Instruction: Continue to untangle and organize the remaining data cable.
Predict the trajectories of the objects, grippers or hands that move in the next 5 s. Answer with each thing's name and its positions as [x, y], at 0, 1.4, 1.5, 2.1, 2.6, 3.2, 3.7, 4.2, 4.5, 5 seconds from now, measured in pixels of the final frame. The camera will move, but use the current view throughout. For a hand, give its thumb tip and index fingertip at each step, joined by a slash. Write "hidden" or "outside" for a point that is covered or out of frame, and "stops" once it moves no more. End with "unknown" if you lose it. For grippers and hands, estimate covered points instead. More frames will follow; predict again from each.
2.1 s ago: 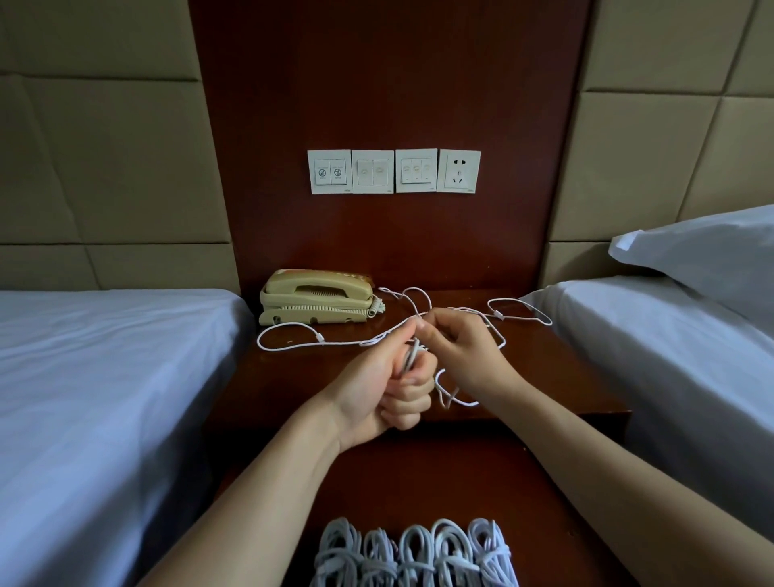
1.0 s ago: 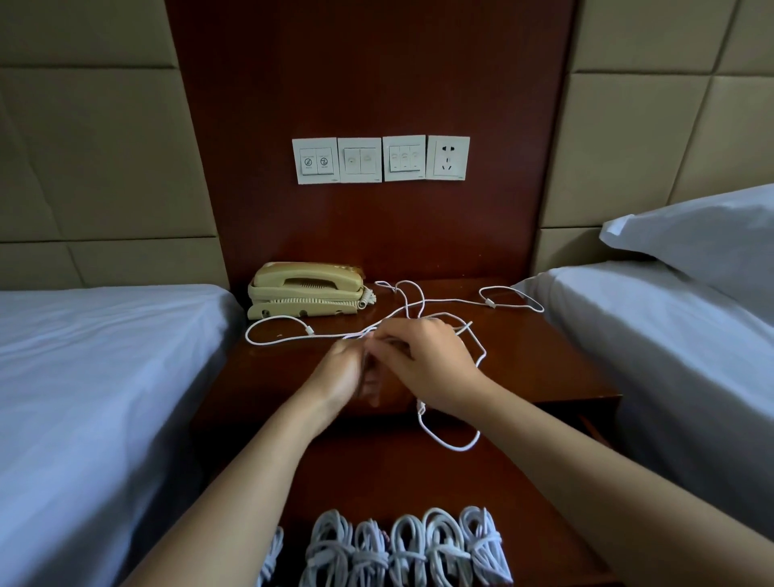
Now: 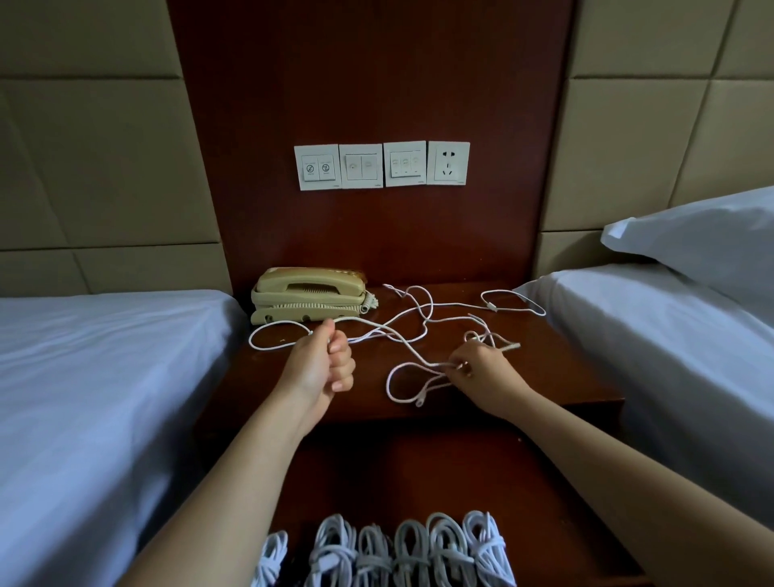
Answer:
white data cable: [393, 335] [414, 327] [410, 327] [406, 351] [390, 370] [399, 375] [411, 366] [400, 367] [406, 349] [394, 360]
left hand: [331, 318]/[329, 347] [375, 330]/[373, 366] [381, 331]/[378, 367] [379, 315]/[387, 345] [370, 319]/[389, 351] [397, 310]/[421, 380] [403, 307]/[416, 388] [422, 338]/[404, 386] [406, 331]/[397, 373] [363, 307]/[365, 337]
right hand: [448, 365]/[446, 366] [466, 365]/[448, 348] [440, 348]/[422, 337] [400, 387]/[413, 398] [382, 376]/[398, 398] [400, 350]/[434, 361] [406, 345]/[439, 366] [410, 342]/[417, 378] [415, 360]/[408, 384] [404, 411]/[424, 437]

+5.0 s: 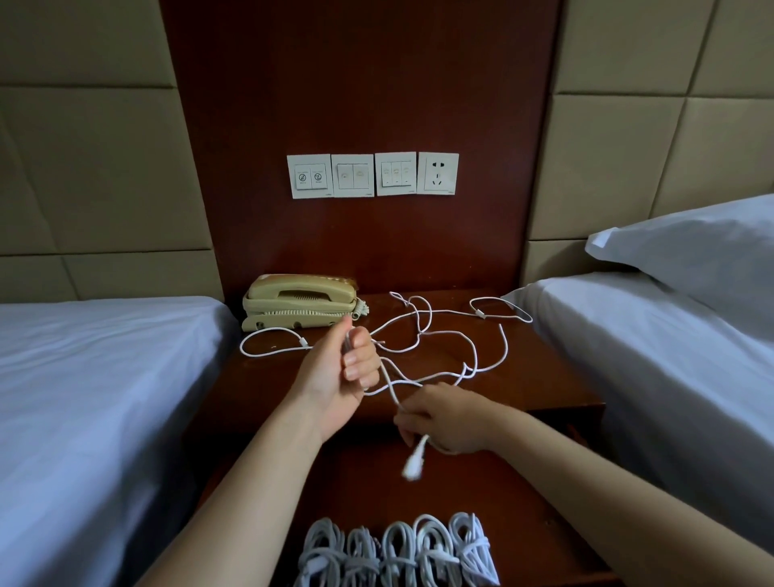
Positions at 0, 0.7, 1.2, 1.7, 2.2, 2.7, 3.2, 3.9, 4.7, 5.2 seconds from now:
white data cable: [382, 367] [357, 377] [397, 380] [409, 348] [388, 331] [378, 337] [414, 348] [397, 355] [356, 374] [384, 386]
left hand: [353, 314]/[354, 344] [343, 323]/[362, 352] [396, 328]/[425, 402] [404, 341]/[392, 386] [348, 330]/[349, 369] [337, 308]/[338, 349] [388, 332]/[388, 378] [402, 329]/[399, 380] [337, 312]/[352, 334] [384, 325]/[407, 389]
right hand: [392, 417]/[412, 442] [358, 399]/[377, 398] [387, 363]/[422, 358] [457, 351]/[439, 340] [462, 327]/[466, 352] [469, 385]/[480, 406] [425, 392]/[398, 393] [417, 320]/[426, 355] [377, 406]/[382, 424] [390, 364]/[409, 377]

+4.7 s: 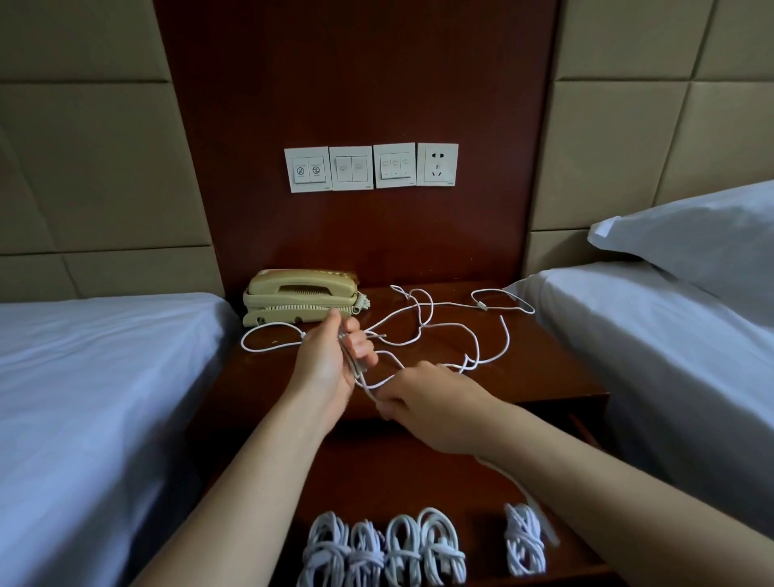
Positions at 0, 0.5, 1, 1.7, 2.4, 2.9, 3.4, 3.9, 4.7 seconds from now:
white data cable: [357, 367] [385, 378] [404, 369] [405, 385] [406, 340] [393, 340] [360, 333] [402, 348] [424, 371]
left hand: [336, 305]/[352, 327] [384, 317]/[408, 381] [429, 337]/[403, 381] [377, 327]/[390, 362] [369, 319]/[400, 359] [352, 302]/[367, 356] [321, 298]/[339, 345] [376, 306]/[374, 354] [413, 332]/[396, 374]
right hand: [378, 398]/[384, 417] [390, 356]/[410, 369] [406, 335]/[414, 354] [389, 340]/[401, 369] [419, 313]/[423, 356] [419, 305]/[422, 345] [373, 376]/[401, 392] [402, 315]/[423, 337] [407, 320]/[432, 355]

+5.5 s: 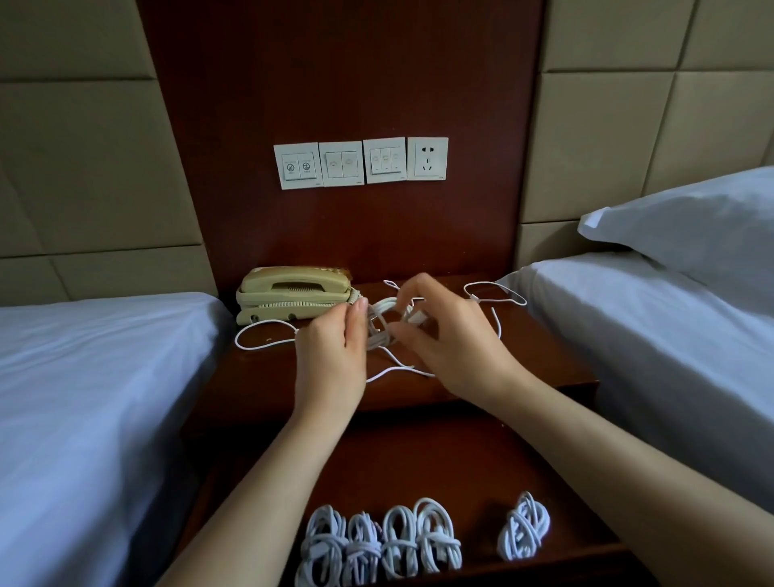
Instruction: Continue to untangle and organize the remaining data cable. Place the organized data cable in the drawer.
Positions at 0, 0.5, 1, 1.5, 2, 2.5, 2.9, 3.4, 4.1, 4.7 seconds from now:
white data cable: [383, 324] [395, 328] [397, 324] [393, 328] [393, 331] [431, 352] [497, 403] [580, 500] [507, 530] [499, 512]
coiled bluish-white cable bundle: [524, 526] [524, 526] [524, 526] [524, 526] [524, 526] [524, 526] [524, 526] [520, 522] [469, 533] [463, 513]
left hand: [358, 297]/[363, 337] [385, 319]/[389, 346] [388, 323]/[394, 340] [382, 320]/[394, 340] [376, 327]/[401, 339] [414, 352]/[440, 355] [486, 413]/[493, 411] [542, 512]/[538, 482] [487, 515]/[472, 503] [432, 423]/[432, 425]
right hand: [391, 322]/[399, 311] [412, 311]/[405, 330] [407, 316]/[411, 328] [397, 323]/[401, 338] [406, 326]/[403, 330] [445, 323]/[438, 318] [501, 370]/[495, 373] [568, 458]/[569, 472] [495, 496]/[498, 501] [465, 377]/[456, 384]

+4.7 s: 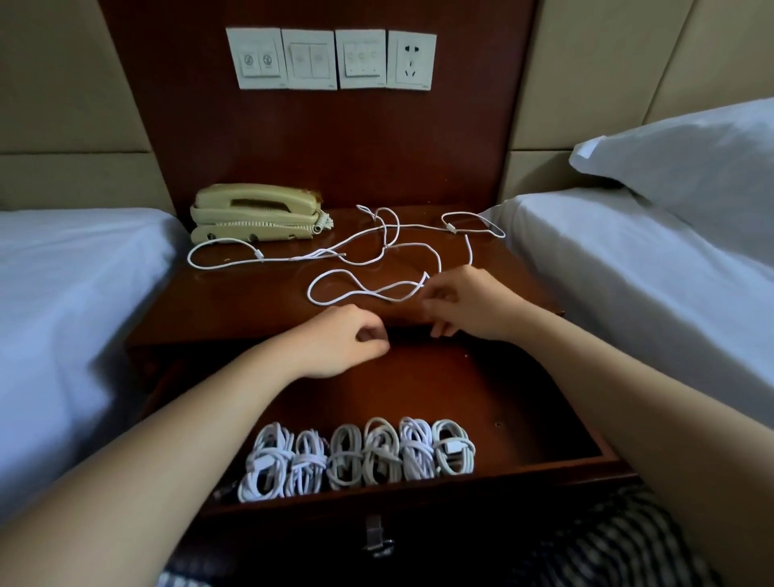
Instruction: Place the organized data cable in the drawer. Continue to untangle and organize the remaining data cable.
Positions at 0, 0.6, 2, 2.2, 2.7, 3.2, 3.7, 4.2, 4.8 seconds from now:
long white data cable: [393, 281] [366, 287] [395, 228] [377, 223] [359, 227] [341, 218] [346, 230] [333, 243] [342, 251]
left hand: [389, 345]/[390, 347] [342, 290]/[334, 263] [287, 246]/[300, 262] [262, 236]/[279, 251] [286, 233]/[288, 259] [305, 238]/[292, 271] [313, 253]/[299, 288] [299, 234]/[297, 263] [259, 227]/[282, 230]
right hand: [427, 301]/[418, 307] [376, 279]/[388, 278] [447, 276]/[454, 281] [437, 274]/[434, 272] [373, 227]/[371, 204] [347, 206]/[350, 232] [355, 217]/[348, 238] [341, 237]/[349, 259] [289, 291]/[310, 306]

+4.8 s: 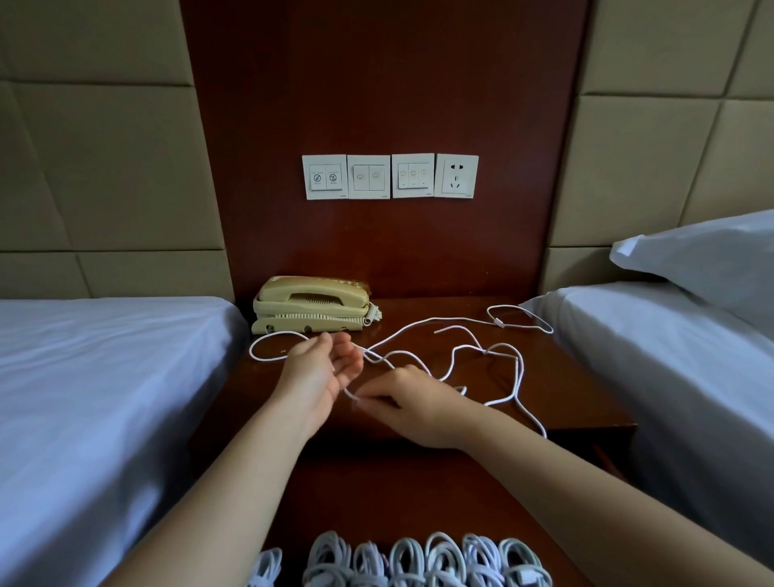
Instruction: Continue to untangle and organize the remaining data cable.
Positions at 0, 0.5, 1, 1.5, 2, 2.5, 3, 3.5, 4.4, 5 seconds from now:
long white data cable: [405, 356] [380, 367] [382, 350] [360, 364] [368, 377] [383, 356] [370, 355] [358, 377] [394, 370] [410, 337]
left hand: [327, 331]/[351, 336] [366, 360]/[390, 382] [381, 333]/[377, 359] [352, 324]/[363, 332] [344, 336]/[365, 358] [376, 327]/[393, 367] [369, 323]/[382, 341] [342, 321]/[359, 333] [391, 325]/[409, 375] [397, 334]/[383, 363]
right hand: [356, 399]/[374, 413] [384, 347]/[393, 354] [386, 333]/[401, 348] [364, 381]/[380, 406] [370, 354]/[375, 370] [382, 326]/[393, 343] [378, 374]/[375, 388] [363, 393]/[367, 417] [390, 341]/[410, 360] [417, 322]/[426, 351]

